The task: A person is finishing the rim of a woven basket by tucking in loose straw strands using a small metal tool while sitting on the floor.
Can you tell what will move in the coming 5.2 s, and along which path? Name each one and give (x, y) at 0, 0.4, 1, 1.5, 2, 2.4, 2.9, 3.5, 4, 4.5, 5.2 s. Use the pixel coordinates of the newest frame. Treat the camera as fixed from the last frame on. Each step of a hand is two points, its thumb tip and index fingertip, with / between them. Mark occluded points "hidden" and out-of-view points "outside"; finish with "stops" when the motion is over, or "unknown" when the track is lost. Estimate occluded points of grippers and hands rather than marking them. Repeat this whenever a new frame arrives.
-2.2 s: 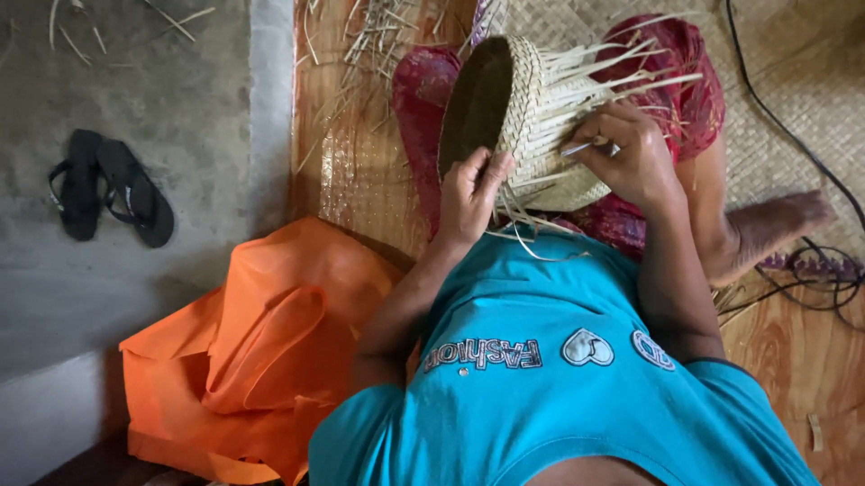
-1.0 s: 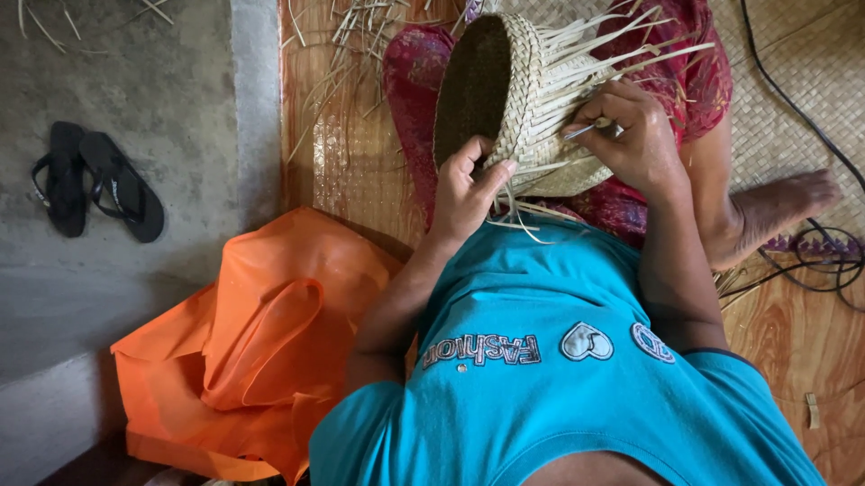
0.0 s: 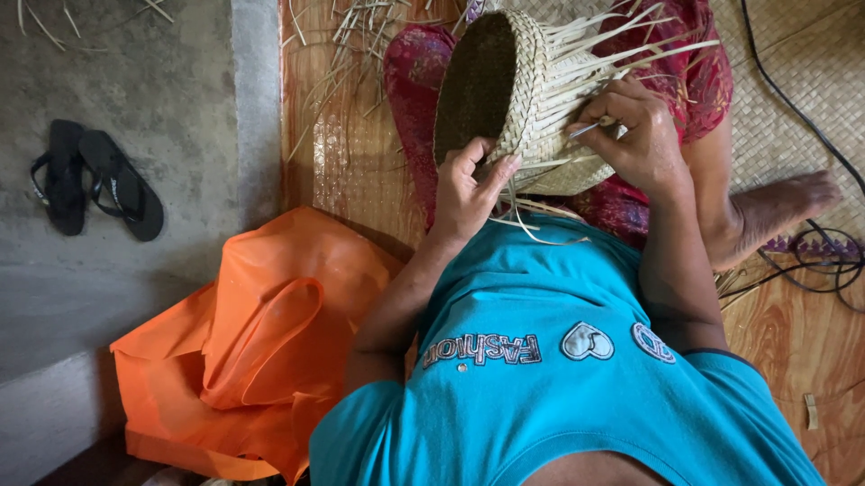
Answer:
woven straw basket: (523, 103) (522, 102) (521, 103) (520, 103) (518, 101) (519, 100) (527, 101) (543, 110) (549, 111) stops
small metal weaving tool: (585, 130) (587, 129) (586, 130) (585, 131) (579, 137) (581, 135) (592, 122) (575, 136) (582, 147) (592, 144) (589, 138)
left hand: (517, 161)/(512, 158) (517, 162)/(508, 162) (519, 162)/(505, 162) (509, 159)/(510, 167) (508, 153)/(500, 164) (508, 147)/(501, 172) (497, 141)/(512, 151) (521, 144)/(526, 156) (527, 149)/(515, 165) (505, 144)/(511, 153) (521, 137)/(526, 157)
right hand: (570, 136)/(585, 125) (567, 127)/(585, 121) (567, 130)/(583, 123) (565, 131)/(583, 126) (562, 134)/(578, 127) (563, 133)/(580, 127) (572, 120)/(577, 109) (563, 137)/(572, 127) (576, 138)/(580, 131) (581, 139)/(589, 129) (582, 134)/(589, 123)

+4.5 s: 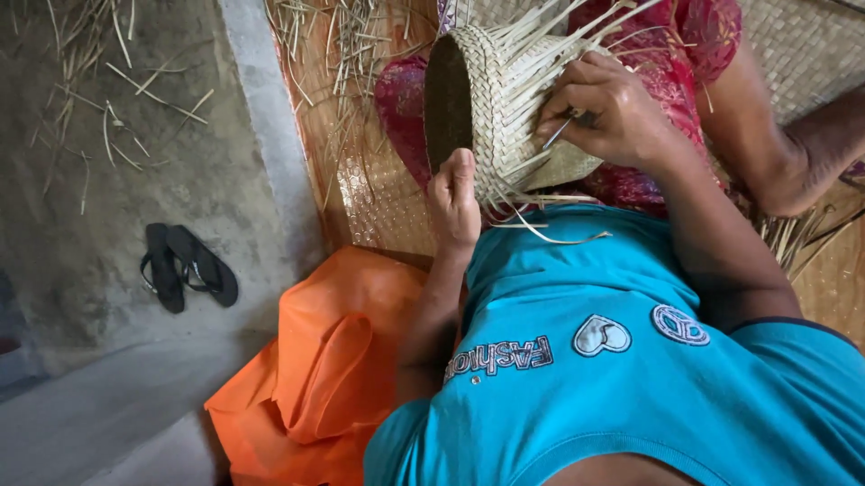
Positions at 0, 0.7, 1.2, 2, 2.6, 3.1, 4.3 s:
woven straw basket: (511, 113) (509, 112) (502, 112) (472, 120) (470, 121) (473, 120) (463, 118)
small metal weaving tool: (558, 132) (557, 127) (581, 101) (525, 145) (518, 144) (521, 139) (500, 117)
left hand: (466, 159)/(483, 163) (477, 149)/(493, 164) (469, 147)/(478, 157) (459, 146)/(473, 177) (468, 150)/(470, 186) (467, 144)/(481, 170) (443, 162)/(431, 153)
right hand: (546, 131)/(550, 120) (549, 125)/(550, 114) (558, 116)/(572, 78) (533, 134)/(525, 145) (530, 134)/(516, 147) (506, 144)/(504, 140) (499, 130)/(493, 121)

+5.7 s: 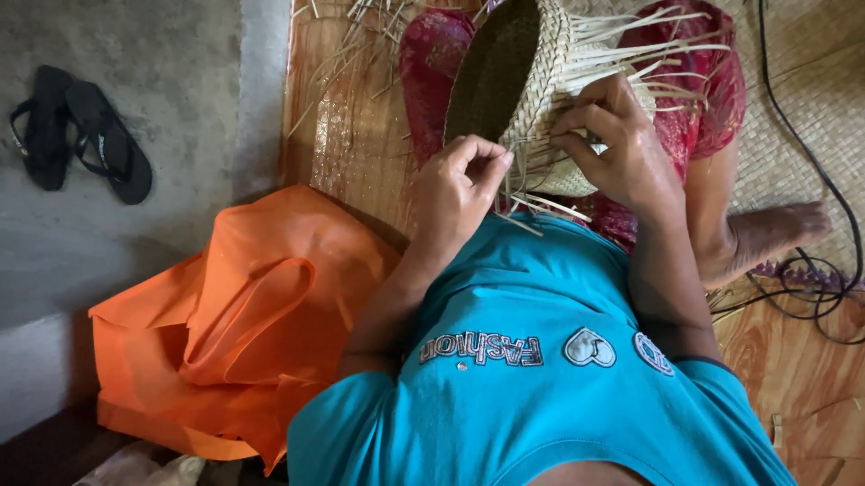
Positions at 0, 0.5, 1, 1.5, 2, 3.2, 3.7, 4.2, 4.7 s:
small metal weaving tool: (557, 140) (552, 143) (550, 144) (550, 145) (568, 145) (621, 126) (635, 126) (648, 123) (652, 116)
left hand: (506, 159)/(499, 163) (508, 161)/(500, 160) (512, 159)/(504, 152) (513, 154)/(508, 145) (535, 158)/(526, 148) (535, 165)/(517, 163) (528, 162)/(521, 150) stops
right hand: (557, 142)/(560, 130) (556, 146)/(558, 136) (555, 147)/(559, 137) (557, 145)/(556, 138) (559, 141)/(559, 133) (614, 127)/(605, 116) (618, 122)/(615, 112) (637, 110)/(630, 113) (636, 109)/(637, 106)

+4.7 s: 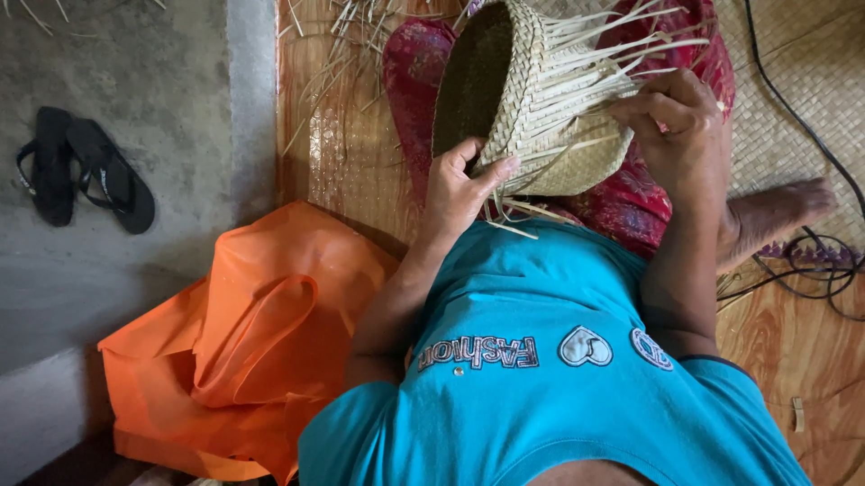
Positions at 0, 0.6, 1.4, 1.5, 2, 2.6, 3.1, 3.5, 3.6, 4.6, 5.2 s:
woven straw basket: (527, 97) (527, 99) (530, 99) (530, 99) (530, 98) (542, 110) (536, 112) (539, 110) stops
small metal weaving tool: (635, 113) (639, 114) (640, 114) (640, 113) (642, 116) (616, 131) (591, 145) (572, 143) (569, 144) (560, 149) (562, 149)
left hand: (514, 168)/(505, 159) (512, 166)/(505, 159) (501, 154)/(508, 158) (502, 154)/(507, 160) (503, 148)/(509, 154) (519, 159)/(505, 172) (517, 153)/(521, 170) (522, 151)/(526, 166) (522, 151)/(526, 166) (525, 149)/(520, 178) (519, 154)/(518, 174)
right hand: (620, 108)/(620, 105) (626, 110)/(624, 106) (627, 115)/(624, 106) (626, 115)/(625, 107) (622, 113)/(629, 110) (689, 157)/(689, 147) (559, 154)/(571, 143) (560, 143)/(569, 141) (558, 143)/(568, 142) (556, 156)/(559, 146) (556, 154)/(561, 146)

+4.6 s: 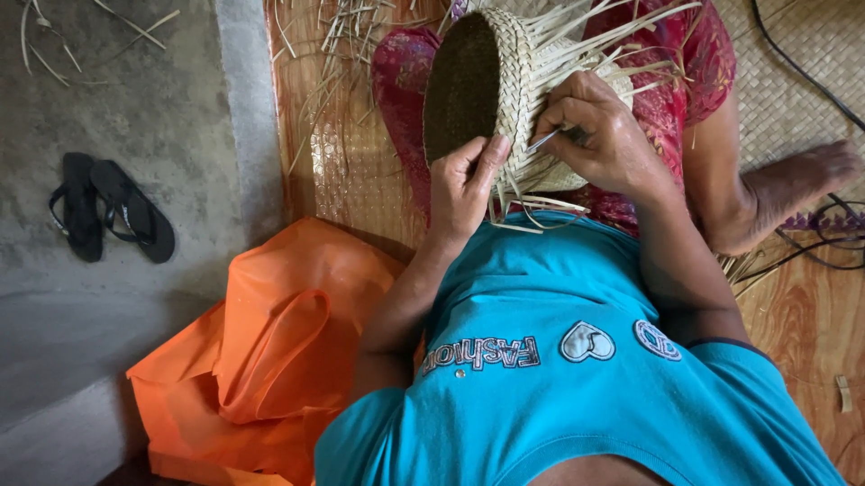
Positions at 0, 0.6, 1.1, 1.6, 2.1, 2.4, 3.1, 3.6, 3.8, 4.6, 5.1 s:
small metal weaving tool: (545, 140) (548, 140) (553, 132) (573, 165) (544, 151) (555, 146) (547, 145) (549, 136) (551, 131) (525, 129) (521, 133)
left hand: (504, 145)/(505, 174) (499, 151)/(503, 170) (503, 148)/(502, 154) (486, 129)/(503, 142) (490, 132)/(506, 156) (493, 131)/(505, 163) (505, 143)/(511, 160) (505, 130)/(497, 166) (488, 136)/(480, 109) (489, 163)/(482, 154) (444, 190)/(433, 182)
right hand: (542, 147)/(543, 137) (542, 145)/(545, 137) (545, 136)/(546, 127) (569, 145)/(556, 132) (568, 140)/(548, 135) (570, 132)/(556, 137) (551, 141)/(544, 140) (533, 146)/(551, 128) (534, 133)/(541, 121) (526, 124)/(517, 119) (525, 128)/(515, 123)

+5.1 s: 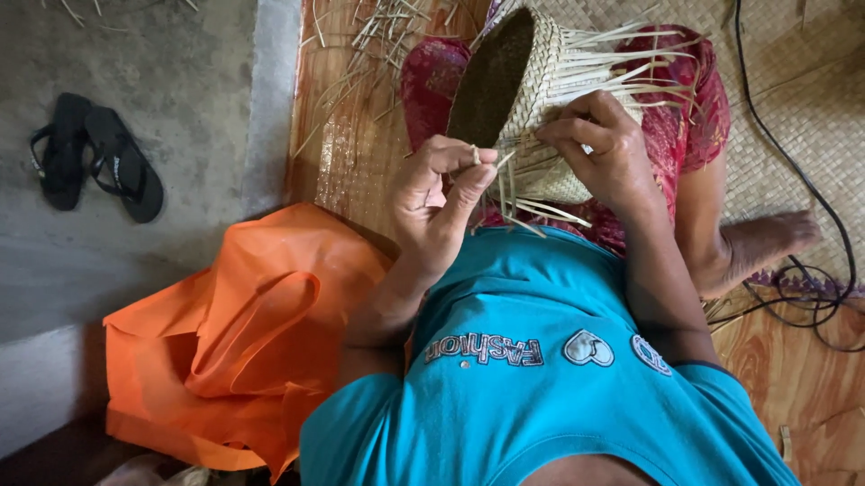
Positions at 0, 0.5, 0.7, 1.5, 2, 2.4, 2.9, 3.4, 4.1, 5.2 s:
left hand: (491, 174)/(484, 164) (495, 194)/(491, 192) (501, 194)/(501, 196) (503, 194)/(480, 121) (515, 200)/(504, 174) (484, 169)/(472, 150) (522, 197)/(508, 186) (491, 166)/(477, 169) (507, 165)/(496, 159) (500, 161)/(495, 165)
right hand: (548, 140)/(541, 133) (516, 182)/(518, 170) (496, 199)/(500, 191) (511, 182)/(519, 180) (520, 183)/(521, 186) (521, 169)/(534, 176) (506, 210)/(515, 197) (518, 188)/(523, 182) (515, 194)/(522, 190) (560, 151)/(559, 141)

